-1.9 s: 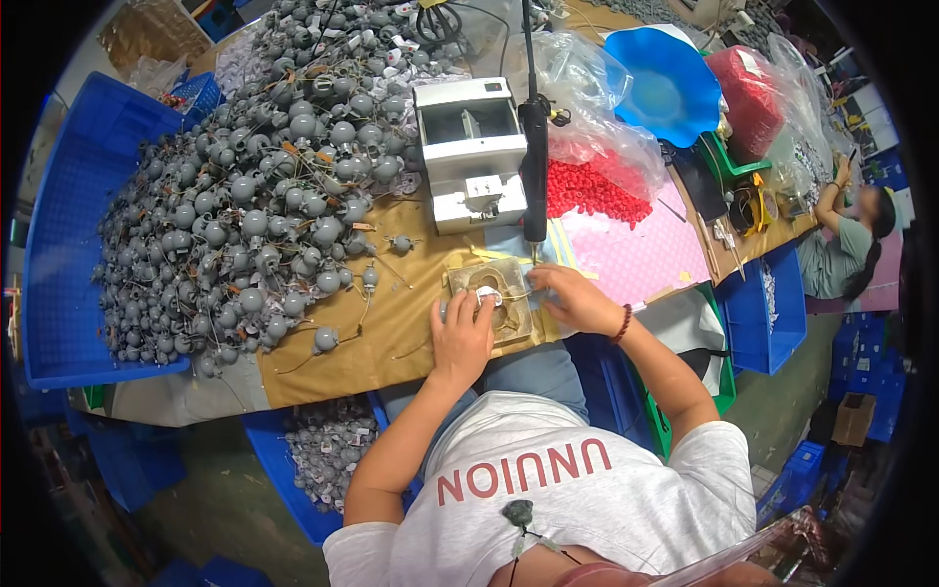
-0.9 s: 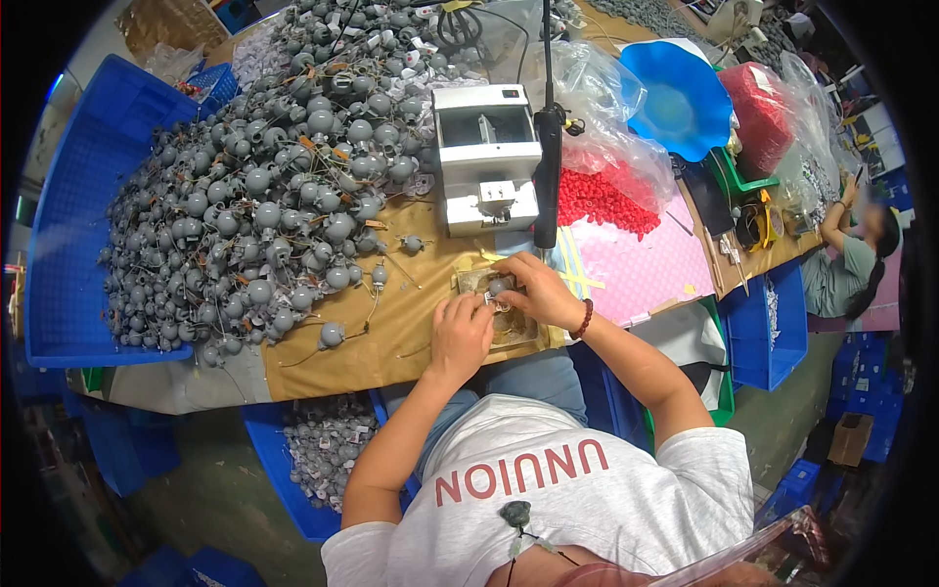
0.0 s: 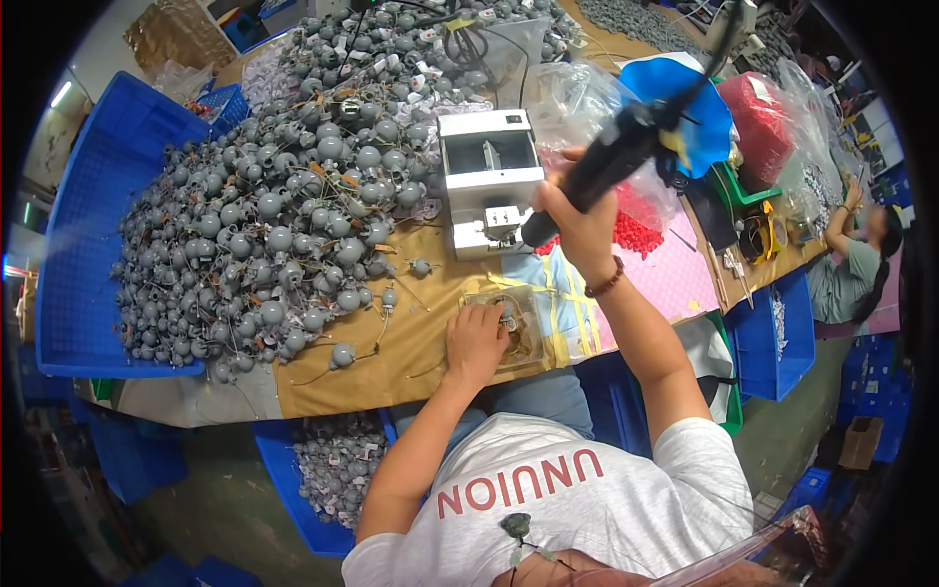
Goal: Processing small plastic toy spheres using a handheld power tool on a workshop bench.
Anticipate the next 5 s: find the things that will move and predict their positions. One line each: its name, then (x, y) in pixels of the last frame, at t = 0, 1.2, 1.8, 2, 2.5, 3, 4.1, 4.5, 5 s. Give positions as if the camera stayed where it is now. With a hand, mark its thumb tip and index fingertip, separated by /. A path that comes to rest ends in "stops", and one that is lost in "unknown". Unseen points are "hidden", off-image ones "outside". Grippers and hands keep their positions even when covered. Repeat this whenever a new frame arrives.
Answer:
black electric screwdriver: (599, 169) (547, 300) (530, 310) (524, 283) (556, 202) stops
small white plastic part: hidden hidden hidden hidden hidden hidden hidden (437, 263) (433, 310)
left hand: (502, 331)/(499, 309) (499, 334)/(495, 317) (503, 329)/(495, 317) (499, 330)/(493, 312) (501, 334)/(495, 313) (501, 332)/(496, 314) (435, 218)/(435, 210) (428, 280)/(431, 271) (443, 354)/(447, 342)
right hand: (534, 191)/(559, 147) (491, 324)/(500, 298) (484, 335)/(487, 301) (487, 317)/(493, 279) (553, 258)/(561, 232) (497, 281)/(496, 283) (596, 270)/(590, 269) (579, 250)/(580, 243) (579, 244)/(580, 238)

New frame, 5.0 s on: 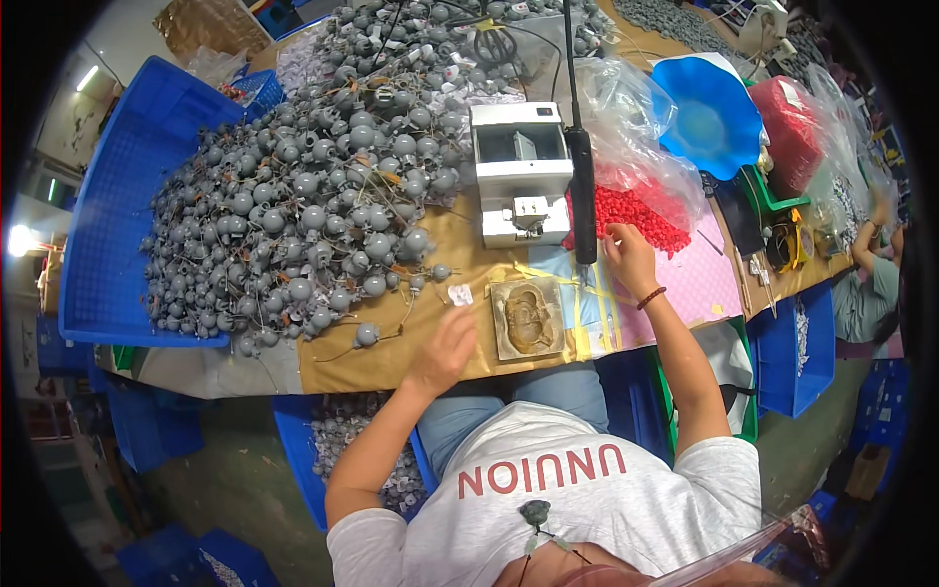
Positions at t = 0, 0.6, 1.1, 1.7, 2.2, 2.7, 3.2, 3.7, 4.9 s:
grey wired toy sphere pair: (439, 271) (439, 271) (439, 271) (439, 271) (504, 366) (506, 348) (503, 340) (593, 312) (532, 296)
small white plastic part: (459, 295) (465, 292) (531, 324) (523, 311) (524, 311) (524, 311) (523, 309) (526, 310) (517, 311)
left hand: (466, 340)/(471, 328) (462, 309)/(461, 296) (521, 327)/(524, 315) (393, 275)/(397, 257) (512, 321)/(511, 285) (521, 355)/(510, 330) (509, 351)/(507, 325) (515, 341)/(523, 315) (515, 333)/(520, 320)
right hand: (607, 240)/(609, 234) (620, 260)/(613, 254) (567, 298)/(571, 292) (533, 330)/(530, 318) (524, 335)/(513, 314) (538, 328)/(531, 320) (538, 339)/(528, 319) (581, 320)/(572, 300) (521, 312)/(535, 295)

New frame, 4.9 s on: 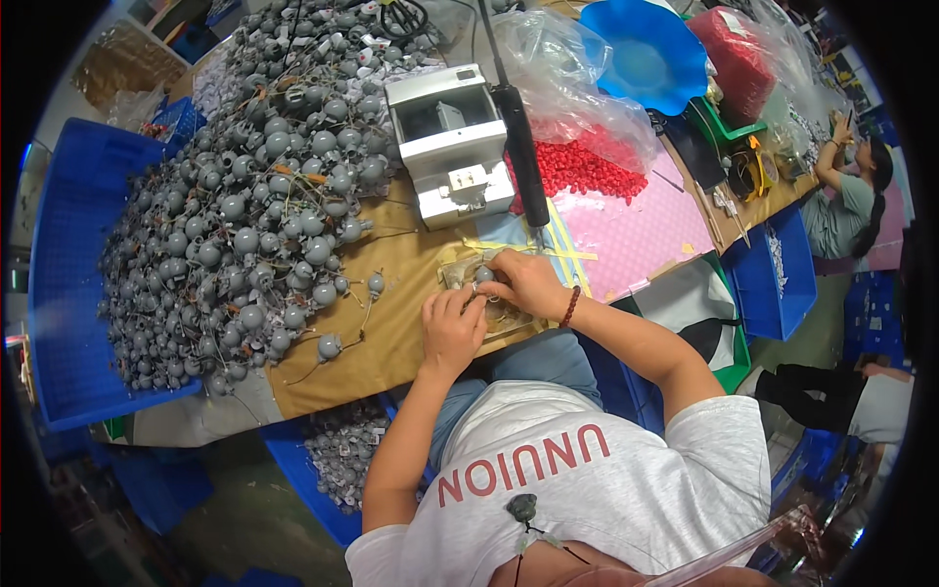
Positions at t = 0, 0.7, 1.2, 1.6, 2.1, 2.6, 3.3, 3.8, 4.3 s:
black electric screwdriver: (521, 156) (522, 151) (506, 95) (462, 104) (508, 203) (522, 235) (529, 202) (517, 156) (517, 156)
left hand: (478, 313)/(480, 299) (484, 299)/(482, 276) (487, 298)/(478, 277) stops
right hand: (480, 290)/(491, 269) (510, 170)/(524, 139) (452, 128)/(465, 88) (425, 136)/(440, 108) (466, 251)/(468, 191) (478, 276)/(479, 231) (483, 240)/(488, 207) (496, 263)/(493, 248) (476, 249)/(478, 241)

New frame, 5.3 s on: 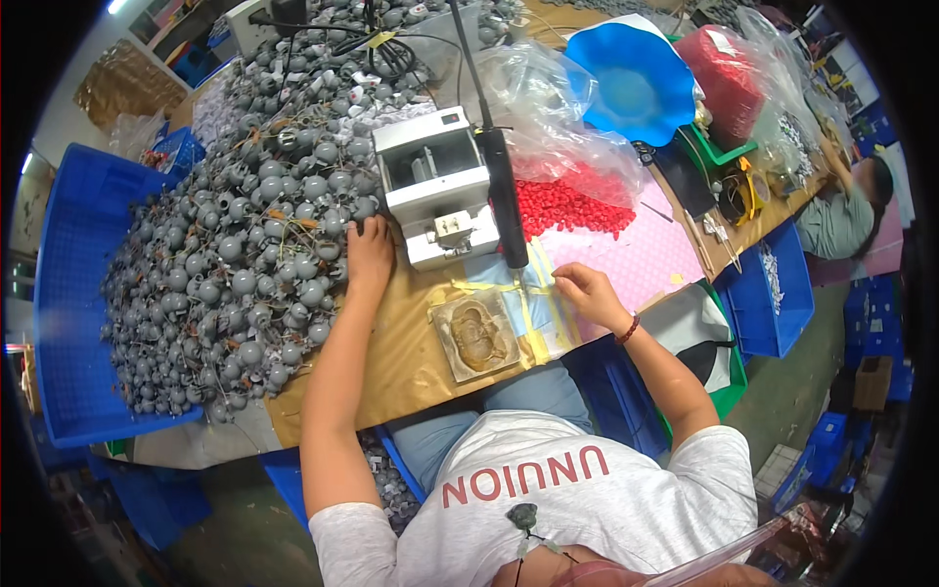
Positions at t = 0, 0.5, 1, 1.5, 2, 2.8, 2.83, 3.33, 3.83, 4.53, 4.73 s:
grey wired toy sphere pair: (325, 381) (325, 381) (325, 381) (325, 381) (387, 361) (460, 365) (463, 366) (446, 349) (522, 321) (478, 318) (473, 315)
small white plastic part: hidden (414, 321) (457, 345) (472, 328) (467, 336) (471, 325) (473, 326) (473, 325) (476, 326) (470, 328) (467, 328)
left hand: (384, 242)/(383, 228) (403, 337)/(407, 323) (458, 355)/(453, 343) (378, 368)/(357, 346) (398, 367)/(382, 347) (470, 367)/(462, 351) (472, 367)/(464, 352) (465, 359)/(459, 337) (472, 357)/(476, 330) (470, 355)/(474, 335) (470, 353)/(472, 337)
right hand: (558, 282)/(553, 277) (561, 231)/(564, 228) (549, 256)/(549, 248) (486, 341)/(482, 334) (457, 353)/(437, 323) (491, 342)/(477, 332) (492, 343)/(478, 333) (500, 348)/(486, 336) (531, 327)/(520, 307) (484, 326)/(490, 316) (474, 330)/(484, 311)

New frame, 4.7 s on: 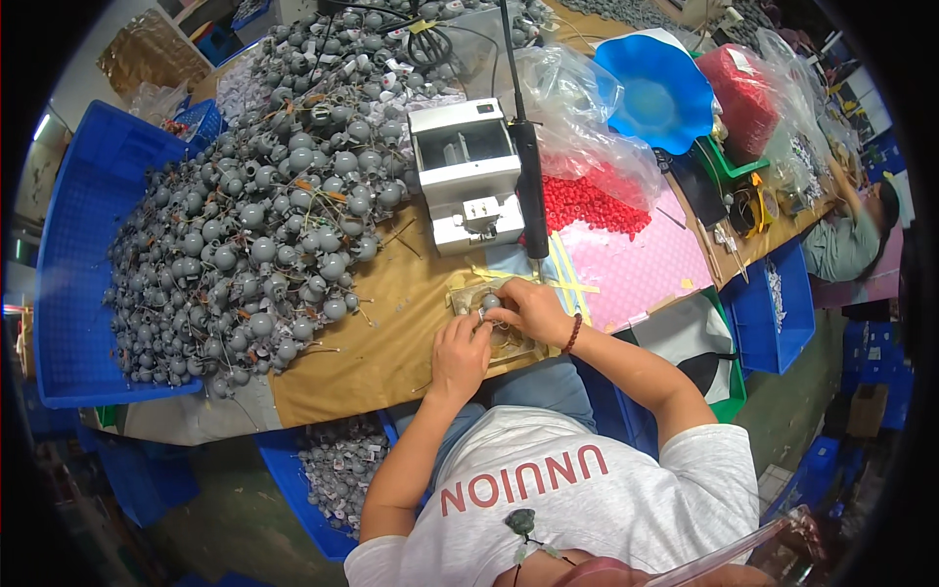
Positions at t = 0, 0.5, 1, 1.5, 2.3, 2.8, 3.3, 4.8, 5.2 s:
black electric screwdriver: (530, 189) (530, 189) (562, 155) (484, 164) (529, 266) (530, 309) (497, 247) (529, 188) (529, 188)
grey wired toy sphere pair: (490, 302) (491, 303) (493, 306) (492, 309) hidden hidden hidden (420, 407) hidden
left hand: (484, 341)/(487, 324) (491, 325)/(488, 301) (490, 325)/(487, 301) (491, 323)/(487, 301) (489, 325)/(482, 310) (491, 322)/(481, 303) (486, 325)/(476, 305) (423, 407)/(419, 385) (410, 313)/(407, 299)
right hand: (489, 318)/(500, 299) (531, 205)/(545, 176) (500, 187)/(517, 137) (450, 197)/(460, 156) (485, 301)/(486, 261) (475, 332)/(482, 309) (473, 294)/(476, 254) (513, 277)/(506, 282) (543, 283)/(539, 285)

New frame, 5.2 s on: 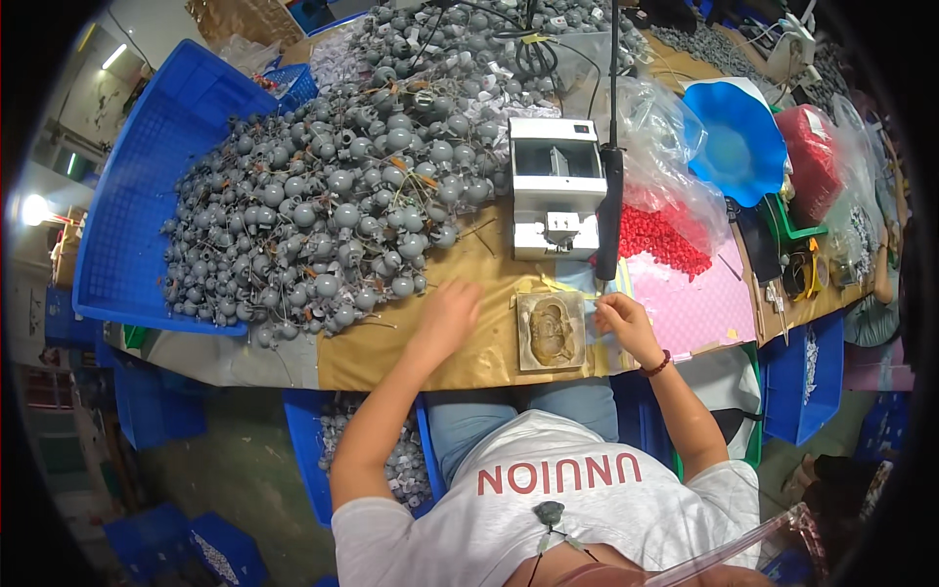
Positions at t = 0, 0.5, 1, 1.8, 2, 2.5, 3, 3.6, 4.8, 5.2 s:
grey wired toy sphere cluster: hidden hidden hidden hidden hidden (409, 220) (446, 251) (456, 294) (457, 295) (470, 303)
small white plastic part: hidden hidden hidden (504, 310) (553, 329) (547, 325) (550, 327) hidden hidden hidden
left hand: (475, 306)/(475, 292) (498, 185)/(498, 169) (482, 213)/(478, 204) (506, 330)/(504, 316) (545, 340)/(549, 324) (426, 236)/(407, 216) (460, 250)/(453, 240) (465, 321)/(448, 295) (442, 289)/(443, 286) (448, 263)/(440, 237)
right hand: (603, 306)/(598, 307) (653, 266)/(652, 252) (644, 267)/(645, 262) (635, 274)/(638, 270) (594, 311)/(598, 305) (556, 341)/(553, 332) (554, 320)/(549, 307) (468, 302)/(459, 298) (473, 309)/(471, 294) (499, 329)/(491, 315)

